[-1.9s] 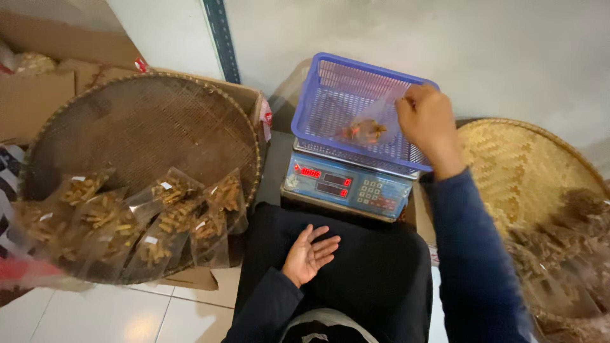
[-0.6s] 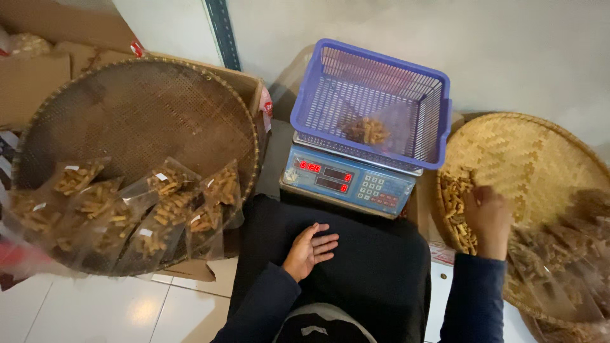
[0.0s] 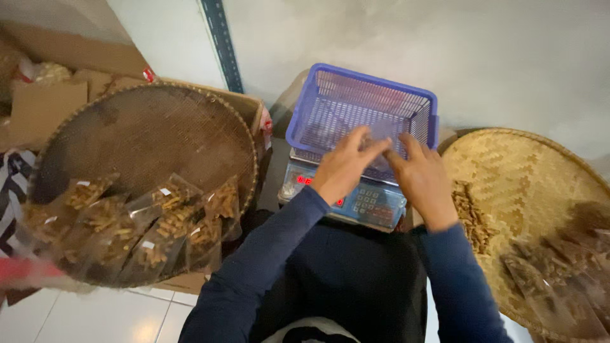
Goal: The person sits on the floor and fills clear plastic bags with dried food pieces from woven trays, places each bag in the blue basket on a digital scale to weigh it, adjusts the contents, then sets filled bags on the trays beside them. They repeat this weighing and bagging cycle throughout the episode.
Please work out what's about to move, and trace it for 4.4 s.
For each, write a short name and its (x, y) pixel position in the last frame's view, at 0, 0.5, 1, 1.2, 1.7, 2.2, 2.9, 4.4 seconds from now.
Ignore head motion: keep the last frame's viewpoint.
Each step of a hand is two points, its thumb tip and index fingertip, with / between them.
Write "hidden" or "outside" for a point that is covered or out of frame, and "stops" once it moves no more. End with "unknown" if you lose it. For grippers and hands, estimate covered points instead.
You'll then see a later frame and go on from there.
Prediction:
clear bag of dried sticks: (374, 145) (379, 135) (267, 180) (200, 156) (113, 201) (130, 190) stops
clear bag of yellowish dried sticks: hidden hidden hidden hidden hidden hidden (568, 278) (392, 124)
left hand: (359, 160)/(389, 140) (356, 157)/(344, 93) (243, 163)/(238, 157) (173, 146)/(166, 138) (100, 216)/(99, 204) (99, 215)/(99, 201) (301, 227)/(302, 220) (297, 228)/(297, 223)
right hand: (404, 165)/(396, 153) (400, 125)/(395, 119) (294, 172)/(284, 153) (302, 187)/(295, 168) (375, 232)/(375, 226) (498, 262)/(499, 258) (554, 296)/(588, 317) (426, 140)/(413, 128)

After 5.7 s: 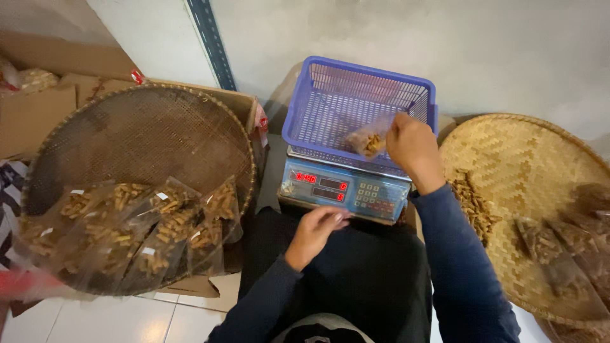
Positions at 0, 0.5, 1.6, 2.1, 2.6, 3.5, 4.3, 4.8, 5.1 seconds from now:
clear bag of yellowish dried sticks: (368, 142) (428, 175) (448, 201) (447, 200) (456, 206) (407, 161) (361, 142) stops
left hand: (338, 215)/(346, 211) (411, 153)/(429, 157) (449, 185)/(441, 176) (443, 184)/(441, 182) (436, 184)/(449, 186) (365, 142)/(415, 169) (270, 197)/(281, 194) (248, 203)/(258, 194) (253, 201)/(265, 194)
right hand: (391, 124)/(395, 125) (499, 175)/(501, 172) (508, 221)/(510, 222) (490, 232)/(497, 225) (506, 235)/(515, 225) (452, 164)/(456, 158) (401, 153)/(394, 137) (456, 214)/(470, 195) (456, 216)/(462, 209)

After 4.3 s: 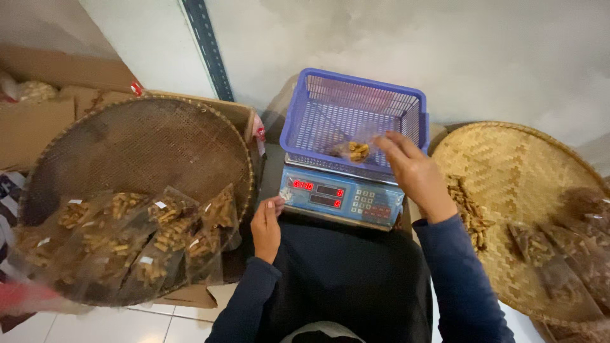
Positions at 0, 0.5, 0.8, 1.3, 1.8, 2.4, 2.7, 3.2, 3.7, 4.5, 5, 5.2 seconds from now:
clear bag of yellowish dried sticks: (356, 150) (354, 149) (354, 149) (354, 149) (354, 149) (354, 149) (354, 149) (354, 149) (336, 125) (186, 210) (186, 205) (186, 205)
clear bag of dried sticks with white label: (572, 250) (572, 250) (572, 250) (572, 250) (572, 250) (572, 250) (572, 250) (572, 250) (572, 250) (572, 250) (588, 254) (584, 248)
left hand: (268, 203)/(279, 201) (246, 210)/(257, 201) (251, 208)/(263, 201) (251, 207)/(263, 201) (252, 209)/(263, 203) (253, 208)/(265, 202) (250, 208)/(261, 203) (344, 143)/(333, 129) (326, 108)/(325, 99) (167, 231)/(163, 223) (190, 227)/(184, 218) (281, 245)/(282, 234)
right hand: (395, 159)/(388, 143) (450, 219)/(463, 200) (450, 221)/(456, 214) (471, 201)/(481, 203) (395, 154)/(400, 136) (454, 241)/(463, 229) (454, 238)/(460, 231) (458, 238)/(463, 234) (457, 236)/(462, 234) (477, 244)/(485, 238) (582, 261)/(588, 275) (589, 247)/(594, 256)

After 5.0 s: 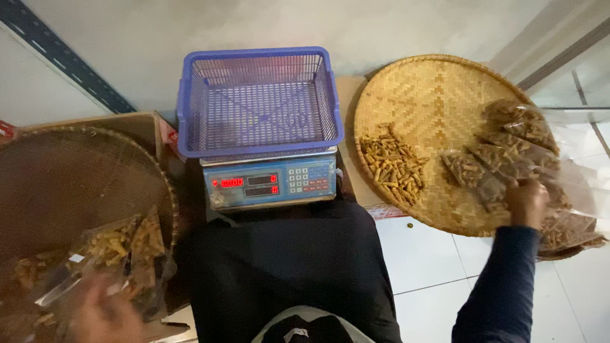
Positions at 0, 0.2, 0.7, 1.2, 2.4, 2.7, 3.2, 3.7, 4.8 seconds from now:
clear bag of dried sticks with white label: (505, 167) (501, 162) (496, 158) (325, 88) (241, 140) (246, 124) (356, 149) (381, 150) (389, 169)
left hand: (109, 274)/(98, 268) (214, 260)/(212, 249) (237, 254)/(237, 245) (235, 258)/(234, 250) (240, 254)/(241, 247) (303, 210)/(313, 194) (338, 147)/(345, 142) (379, 151)/(367, 143) (356, 160)/(366, 161)
right hand: (504, 173)/(511, 183) (507, 158)/(513, 165) (514, 138)/(517, 142) (392, 78)/(383, 74) (274, 135)/(262, 125) (281, 93)/(286, 93) (408, 168)/(404, 163) (415, 175)/(414, 147) (437, 173)/(437, 146)

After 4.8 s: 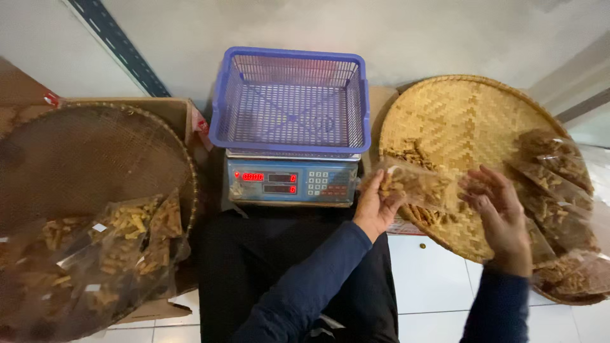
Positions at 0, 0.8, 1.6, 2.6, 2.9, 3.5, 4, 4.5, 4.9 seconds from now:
clear bag of dried sticks with white label: (412, 185) (322, 124) (288, 132) (288, 132) (284, 133) (312, 155) (309, 155) (308, 143) (296, 131)
left hand: (379, 171)/(390, 173) (280, 157)/(326, 166) (248, 218)/(269, 214) (258, 225)/(275, 222) (260, 219)/(284, 218) (287, 139)/(319, 141) (302, 148)/(314, 145) (291, 131)/(309, 132) (278, 119)/(305, 127)
right hand: (463, 195)/(467, 168) (332, 92)/(342, 85) (351, 156)/(357, 132) (378, 167)/(387, 146) (309, 141)/(302, 133) (347, 204)/(340, 198) (326, 200)/(330, 176) (325, 161)/(329, 156) (305, 127)/(313, 130)

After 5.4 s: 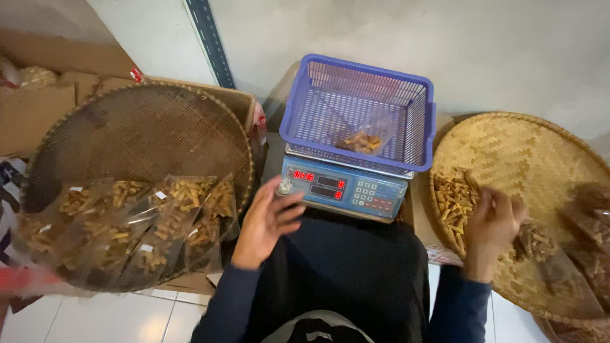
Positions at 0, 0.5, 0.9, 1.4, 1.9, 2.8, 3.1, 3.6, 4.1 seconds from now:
clear bag of dried sticks with white label: (364, 140) (364, 140) (350, 138) (267, 106) (207, 187) (211, 174) stops
clear bag of brown dried sticks: (543, 250) (543, 250) (543, 250) (543, 250) (543, 250) (543, 250) (541, 234) (541, 220) (512, 125)
left hand: (266, 194)/(279, 179) (294, 240)/(301, 231) (380, 128)/(359, 118) (224, 89)/(243, 84) (191, 184)/(194, 177) (303, 229)/(304, 220) (300, 230)/(302, 221) (303, 232)/(304, 225) (303, 235)/(305, 227)
right hand: (480, 192)/(481, 192) (440, 234)/(443, 229) (373, 234)/(374, 229) (374, 233)/(375, 229) (391, 233)/(391, 229) (573, 265)/(578, 282) (567, 252)/(570, 258) (570, 212)/(573, 222) (595, 111)/(585, 113)

